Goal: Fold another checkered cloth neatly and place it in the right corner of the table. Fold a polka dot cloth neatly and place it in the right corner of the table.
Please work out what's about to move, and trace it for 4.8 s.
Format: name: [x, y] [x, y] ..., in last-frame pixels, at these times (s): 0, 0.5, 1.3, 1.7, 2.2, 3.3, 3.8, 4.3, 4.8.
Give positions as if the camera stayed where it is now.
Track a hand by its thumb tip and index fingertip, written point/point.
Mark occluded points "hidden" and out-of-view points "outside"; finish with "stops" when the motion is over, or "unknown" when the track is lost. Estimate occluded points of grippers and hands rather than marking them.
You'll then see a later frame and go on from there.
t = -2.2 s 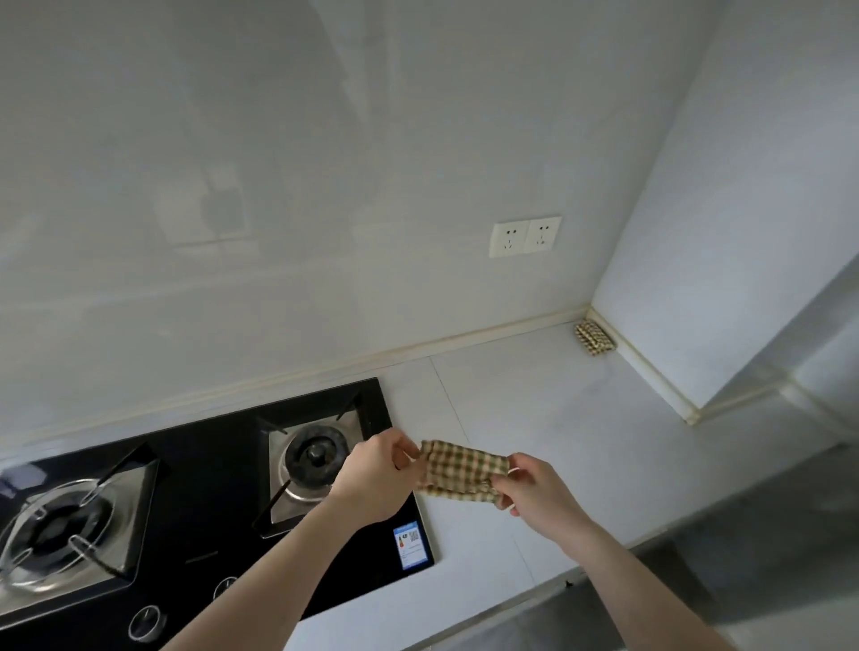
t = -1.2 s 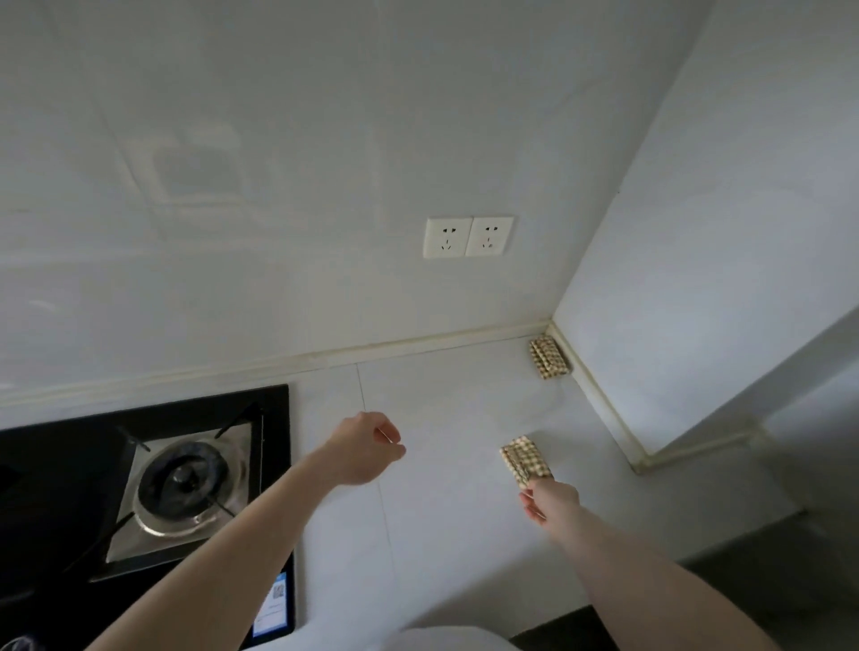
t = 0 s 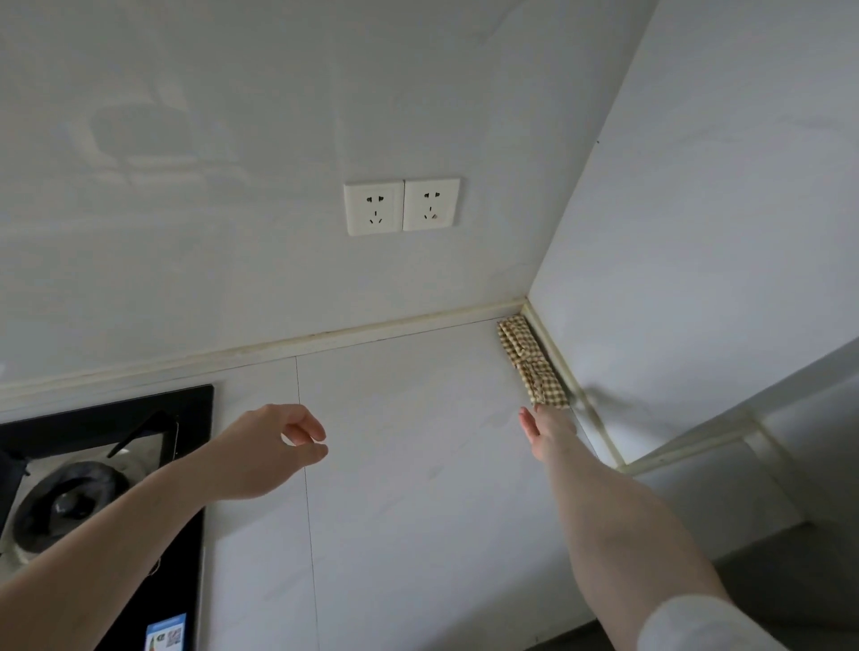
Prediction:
left hand: [323, 445]/[320, 442] [245, 506]/[245, 499] outside unknown
right hand: [536, 410]/[536, 410] [442, 446]/[457, 430] outside outside outside outside outside outside outside

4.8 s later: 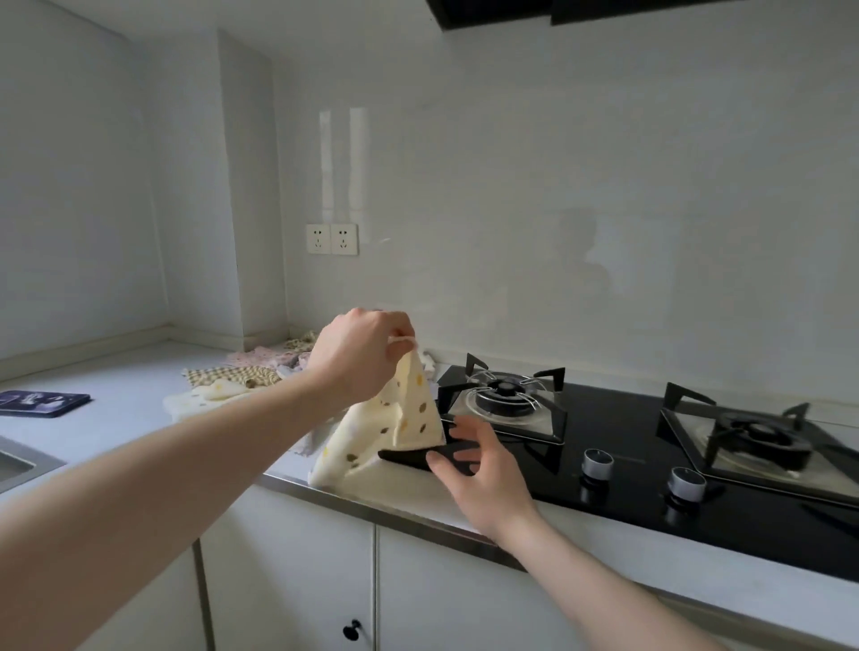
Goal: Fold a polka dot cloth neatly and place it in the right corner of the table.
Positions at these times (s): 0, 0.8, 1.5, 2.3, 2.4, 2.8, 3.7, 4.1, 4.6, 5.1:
cream polka dot cloth: [387, 419] [458, 470] [460, 466] [463, 477] [463, 478] [463, 477] [471, 481] [485, 469] [451, 477] [449, 475]
left hand: [409, 332]/[410, 333] [403, 369]/[413, 367] [399, 362]/[413, 360] [406, 438]/[409, 437] [404, 453]/[407, 450] [411, 480]/[399, 479] [420, 443]/[416, 426] [410, 446]/[407, 445] [400, 448]/[405, 447] [419, 445]/[406, 447]
right hand: [428, 454]/[449, 422] [522, 376]/[544, 395] [542, 385]/[533, 399] [533, 460]/[521, 465] [533, 472]/[520, 478] [526, 488]/[522, 493] [522, 473]/[528, 466] [530, 427]/[535, 428] [445, 431]/[440, 423] [457, 429]/[456, 416]

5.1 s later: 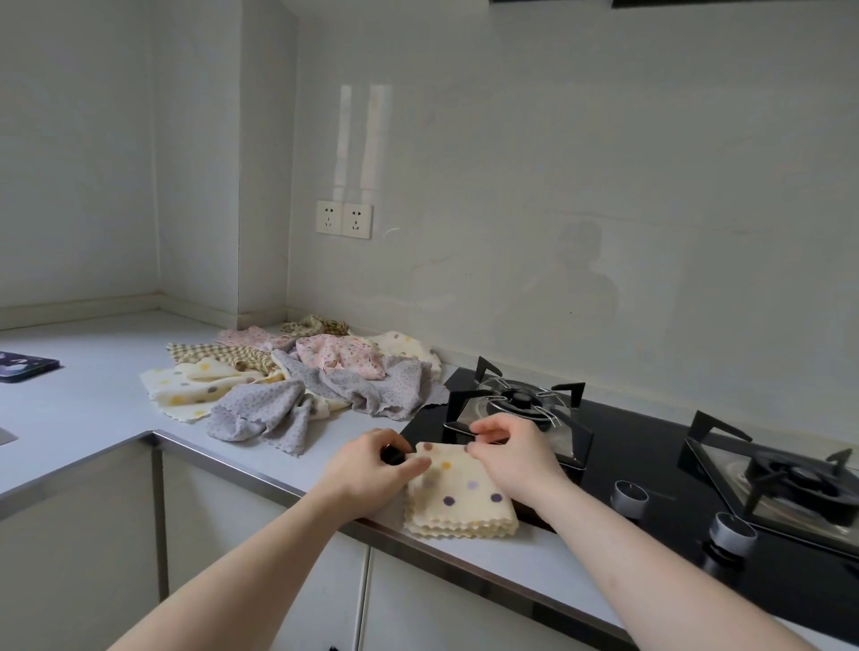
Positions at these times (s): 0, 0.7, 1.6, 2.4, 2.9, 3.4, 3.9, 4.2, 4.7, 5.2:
cream polka dot cloth: [456, 493] [460, 489] [446, 469] [443, 476] [444, 471] [444, 433] [497, 318] [670, 202] outside outside
left hand: [429, 458]/[411, 457] [433, 459]/[416, 448] [415, 449]/[417, 444] [424, 468]/[397, 472] [416, 474]/[408, 468] [416, 453]/[395, 460] [459, 419]/[425, 455] [581, 322]/[565, 361] outside outside
right hand: [474, 443]/[473, 428] [482, 470]/[481, 449] [487, 464]/[479, 447] [473, 469]/[487, 488] [469, 482]/[473, 468] [462, 478]/[469, 467] [521, 405]/[536, 396] [675, 326]/[691, 334] outside outside

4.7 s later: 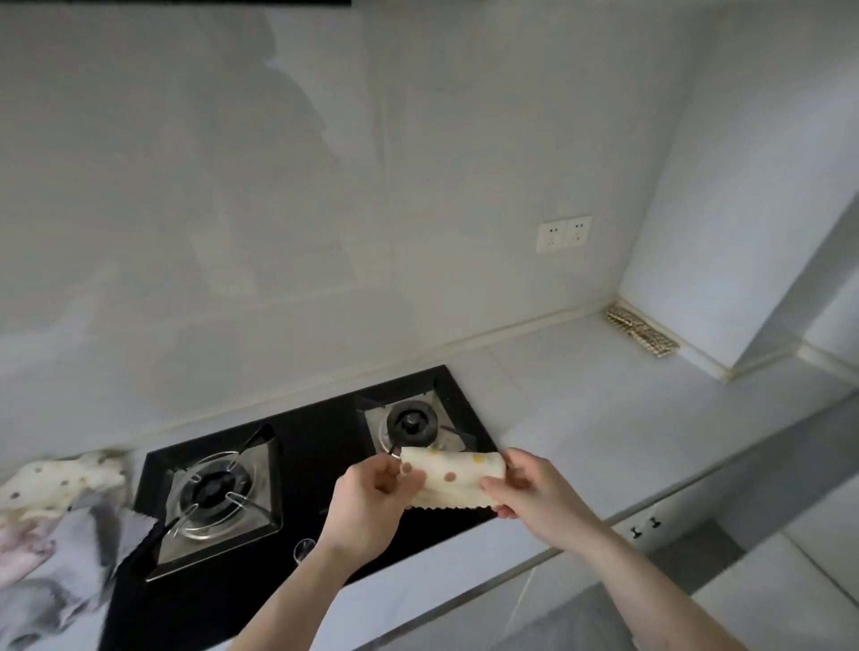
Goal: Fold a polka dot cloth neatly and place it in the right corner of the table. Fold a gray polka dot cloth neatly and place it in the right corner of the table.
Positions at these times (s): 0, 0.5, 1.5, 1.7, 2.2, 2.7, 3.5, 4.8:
cream polka dot cloth: [451, 478] [615, 387] [677, 371] [692, 353] [698, 347] [705, 348] hidden hidden
left hand: [415, 472]/[408, 489] [569, 389]/[555, 405] [593, 350]/[592, 350] [598, 343]/[597, 343] [590, 343]/[592, 342] [548, 384]/[550, 382] outside outside
right hand: [479, 483]/[479, 474] [625, 407]/[622, 408] [683, 407]/[679, 411] [692, 385]/[690, 390] [701, 381]/[700, 381] [624, 395]/[633, 394] [368, 581]/[340, 552] outside

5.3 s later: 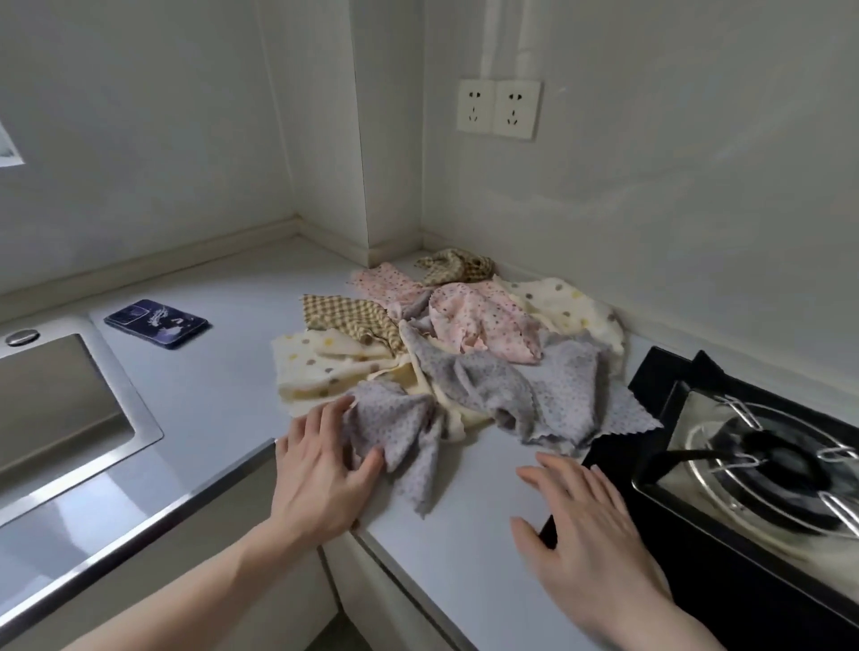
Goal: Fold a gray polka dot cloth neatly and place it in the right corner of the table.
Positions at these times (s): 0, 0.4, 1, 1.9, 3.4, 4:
gray polka dot cloth: [399, 432] [394, 445] [389, 522] outside outside outside
left hand: [378, 445]/[354, 397] [361, 450]/[345, 420] [367, 447]/[379, 438] [414, 569]/[513, 580] outside outside
right hand: [521, 515]/[516, 465] [520, 521]/[525, 490] [550, 627]/[553, 583] outside outside outside

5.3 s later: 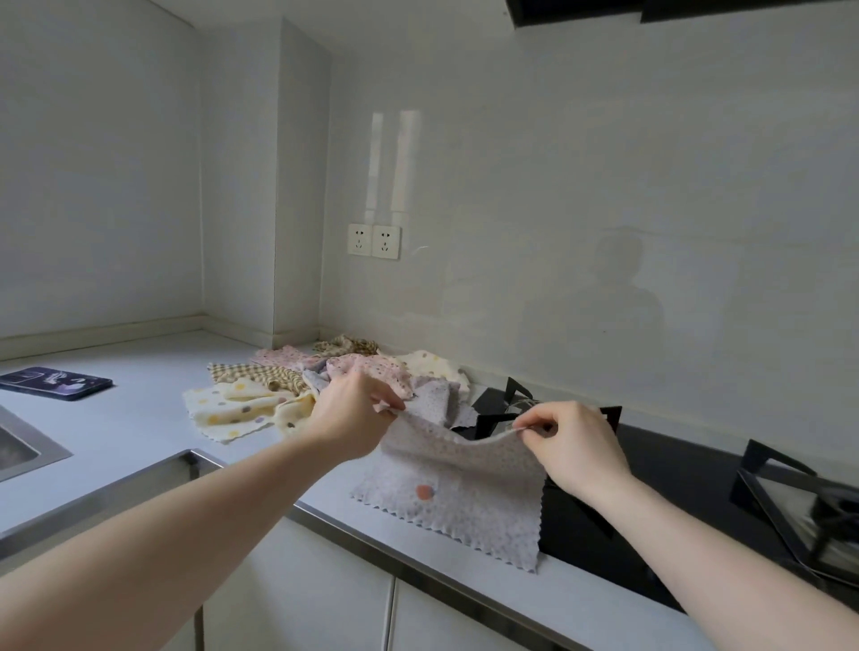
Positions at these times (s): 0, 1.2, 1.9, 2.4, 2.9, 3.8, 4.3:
gray polka dot cloth: [456, 486] [470, 513] [478, 513] [436, 526] [451, 512] [444, 498] [439, 503]
left hand: [390, 408]/[402, 409] [433, 547]/[446, 516] [404, 489]/[402, 469] [389, 480]/[405, 474] [414, 482]/[404, 479] [419, 474]/[408, 436] [413, 464]/[414, 469]
right hand: [522, 429]/[512, 432] [517, 521]/[534, 522] [522, 461]/[534, 453] [429, 507]/[440, 483] [461, 481]/[473, 470] [472, 477]/[472, 452] [469, 483]/[465, 460]

